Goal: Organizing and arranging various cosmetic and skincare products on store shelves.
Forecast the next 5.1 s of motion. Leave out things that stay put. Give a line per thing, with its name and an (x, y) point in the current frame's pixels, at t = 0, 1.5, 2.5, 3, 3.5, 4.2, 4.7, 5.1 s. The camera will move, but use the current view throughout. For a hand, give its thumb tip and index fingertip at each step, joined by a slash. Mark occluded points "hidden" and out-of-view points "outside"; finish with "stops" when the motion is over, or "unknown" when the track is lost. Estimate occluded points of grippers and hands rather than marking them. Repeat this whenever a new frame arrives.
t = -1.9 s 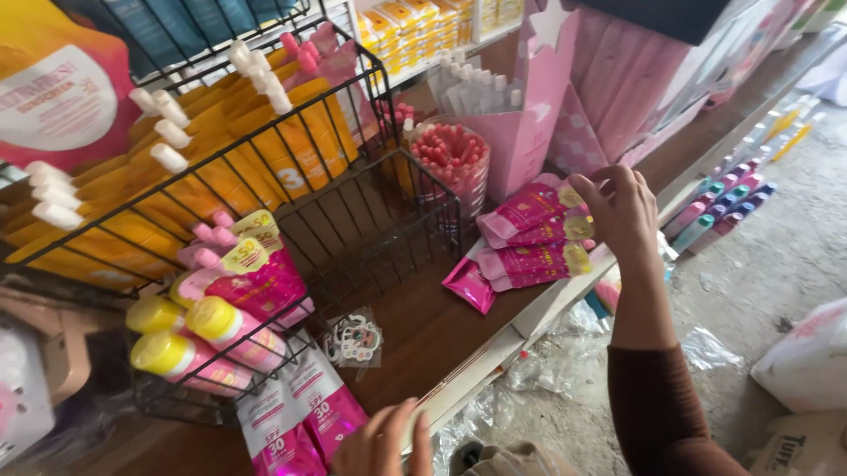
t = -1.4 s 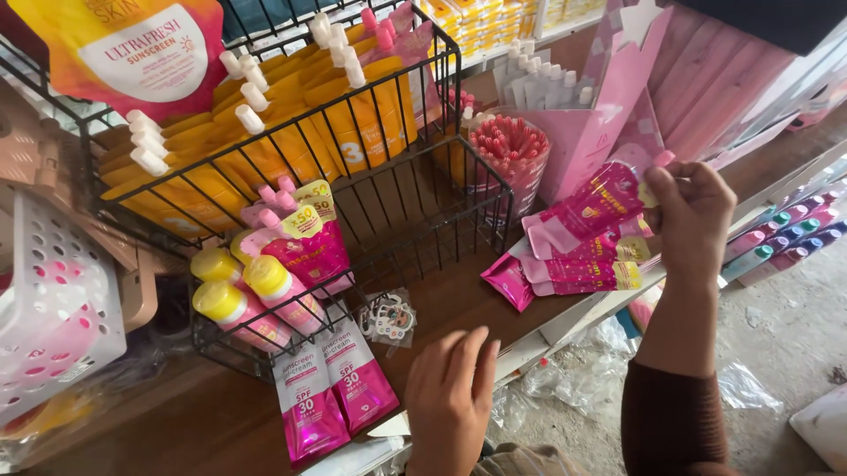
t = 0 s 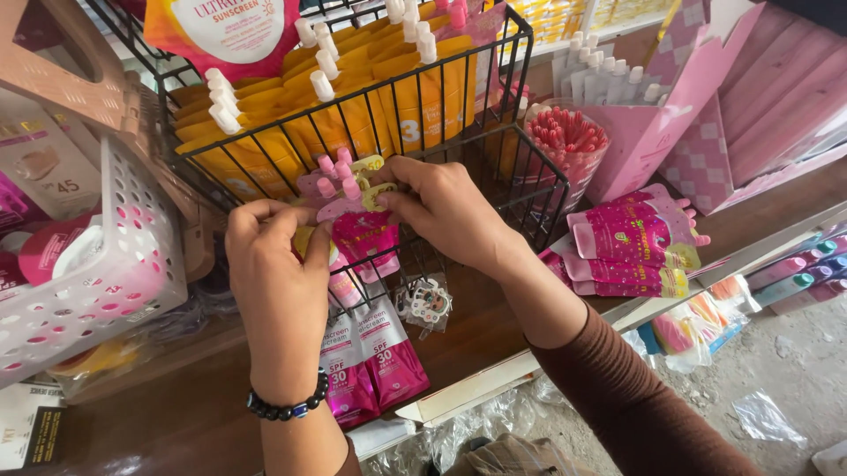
pink spouted sunscreen pouch: (629, 233) (629, 233) (658, 219) (520, 182) (350, 228) (356, 244) stops
left hand: (325, 229)/(313, 218) (327, 263)/(315, 256) (629, 247)/(627, 201) (456, 216)/(451, 198) (325, 239)/(304, 233) (320, 242)/(302, 231) (314, 237)/(303, 231) (311, 234)/(301, 230)
right hand: (383, 199)/(382, 185) (669, 229)/(679, 218) (725, 227)/(729, 219) (593, 153)/(604, 149) (381, 188)/(378, 170) (378, 205)/(370, 190) (379, 205)/(367, 190) (382, 201)/(373, 184)

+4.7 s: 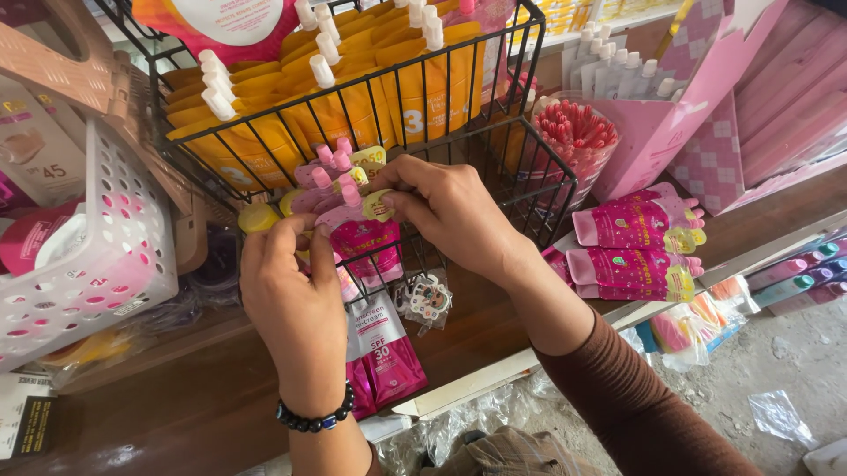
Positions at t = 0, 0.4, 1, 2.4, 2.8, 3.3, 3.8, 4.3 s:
pink spouted sunscreen pouch: (630, 272) (630, 272) (630, 272) (630, 272) (648, 270) (644, 269) (600, 313) (480, 409)
left hand: (324, 230)/(313, 223) (321, 227)/(311, 222) (320, 227)/(308, 220) (625, 295)/(645, 264) (627, 283)/(634, 253) (622, 270)/(630, 251) (535, 331)/(534, 317) (464, 417)/(449, 373)
right hand: (391, 198)/(380, 183) (394, 194)/(386, 177) (394, 196)/(396, 171) (711, 252)/(735, 241) (679, 296)/(703, 247) (673, 277)/(704, 251) (685, 325)/(697, 244) (513, 334)/(464, 364)

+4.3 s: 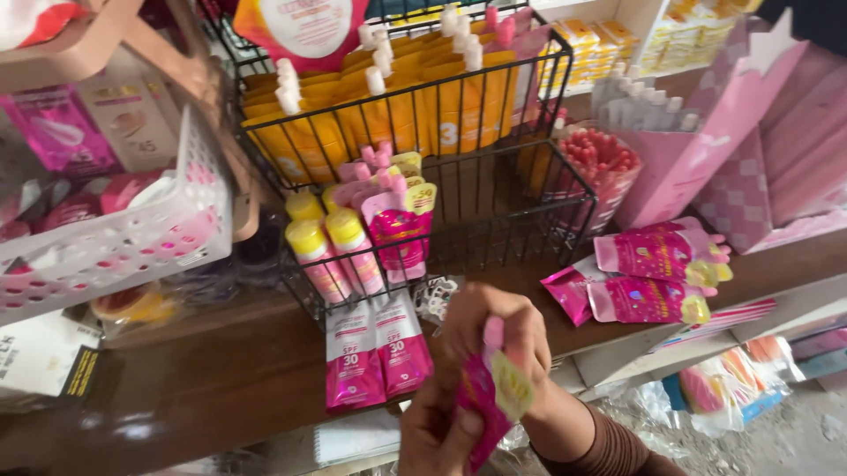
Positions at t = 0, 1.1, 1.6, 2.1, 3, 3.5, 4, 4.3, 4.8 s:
pink spouted sunscreen pouch: (486, 397) (404, 212) (404, 226) (406, 235) (403, 239) (409, 240) (408, 238) stops
left hand: (471, 405)/(461, 368) (379, 223)/(368, 214) (379, 229)/(368, 221) (379, 229)/(360, 208) (376, 221)/(364, 207) (383, 220)/(370, 207) (379, 222)/(365, 211) (376, 230)/(364, 218) (581, 314)/(571, 295)
right hand: (522, 316)/(476, 347) (450, 188)/(451, 169) (442, 196)/(442, 169) (437, 202)/(437, 184) (440, 205)/(441, 184) (445, 201)/(449, 185) (467, 209)/(472, 189) (509, 236)/(514, 220) (670, 270)/(679, 261)

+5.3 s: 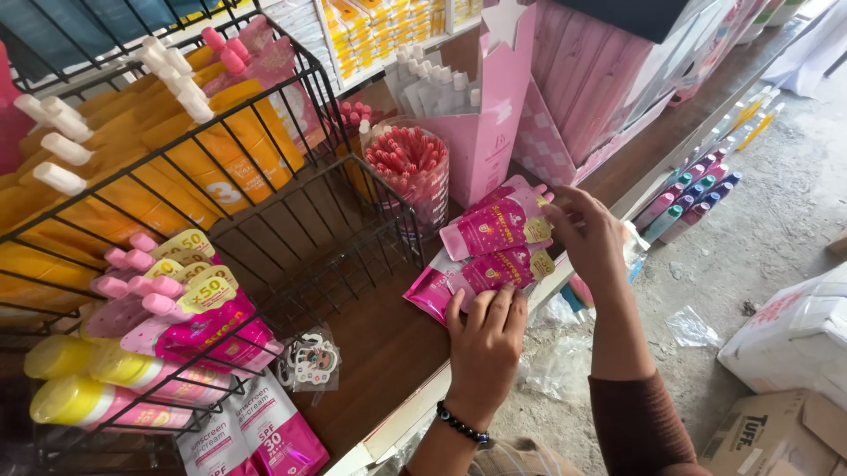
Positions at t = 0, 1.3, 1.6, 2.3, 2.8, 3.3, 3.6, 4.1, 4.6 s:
pink spouted sunscreen pouch: (491, 226) (211, 297) (218, 244) (230, 250) (166, 348) (197, 362) (203, 363) (207, 365) (212, 356)
left hand: (515, 316)/(518, 295) (265, 381)/(237, 381) (171, 448)/(133, 449) (159, 449)/(129, 447) (169, 452)/(136, 453) (180, 449)/(146, 447) (189, 444)/(157, 442) (206, 439)/(176, 438) (259, 424)/(230, 419)
right hand: (552, 210)/(561, 190) (238, 262)/(246, 225) (189, 214)/(184, 175) (175, 217)/(156, 174) (102, 340)/(73, 301) (148, 359)/(117, 328) (157, 361)/(121, 328) (164, 362)/(124, 327) (245, 335)/(230, 305)

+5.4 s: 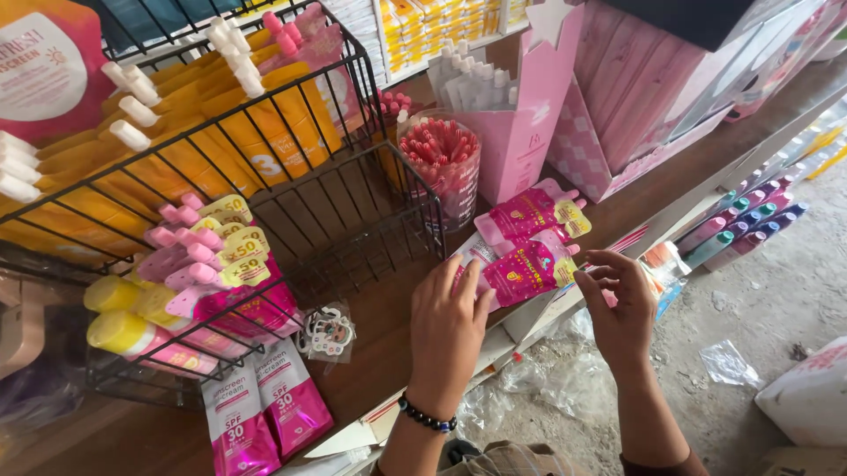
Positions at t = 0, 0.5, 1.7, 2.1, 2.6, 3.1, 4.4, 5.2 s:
pink spouted sunscreen pouch: (524, 271) (526, 275) (498, 268) (496, 274) (459, 288) (350, 185) (279, 224) (280, 221)
left hand: (494, 293)/(474, 260) (508, 310)/(482, 270) (473, 313)/(465, 287) (508, 349)/(492, 318) (441, 332)/(441, 319) (390, 321)/(374, 303) (405, 320)/(386, 307) (405, 320)/(386, 306)
right hand: (580, 276)/(592, 257) (556, 280)/(566, 262) (538, 295)/(540, 284) (509, 301)/(494, 293) (485, 287)/(479, 259) (407, 157)/(401, 140) (272, 184)/(268, 165) (280, 179)/(273, 155)

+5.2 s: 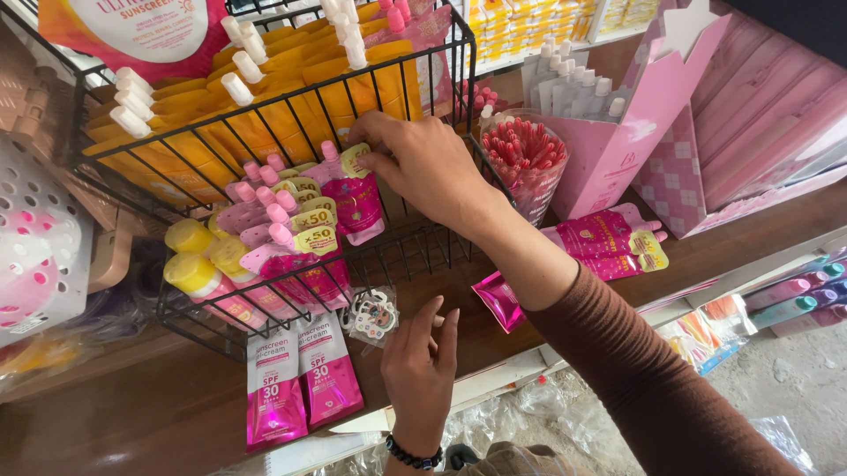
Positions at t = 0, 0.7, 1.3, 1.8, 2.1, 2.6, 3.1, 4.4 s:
pink spouted sunscreen pouch: (600, 235) (600, 235) (600, 235) (650, 241) (634, 241) (665, 270) (580, 394) (352, 197)
left hand: (454, 318)/(438, 300) (454, 318)/(440, 300) (462, 317)/(448, 301) (462, 318)/(446, 301) (460, 317)/(444, 302) (498, 334)/(482, 313) (549, 373)/(540, 346) (434, 328)/(430, 329)
right hand: (363, 157)/(361, 133) (547, 185)/(559, 195) (684, 245)/(688, 225) (624, 250)/(657, 202) (625, 252)/(648, 212) (652, 264)/(667, 239) (573, 356)/(569, 330) (359, 148)/(362, 135)

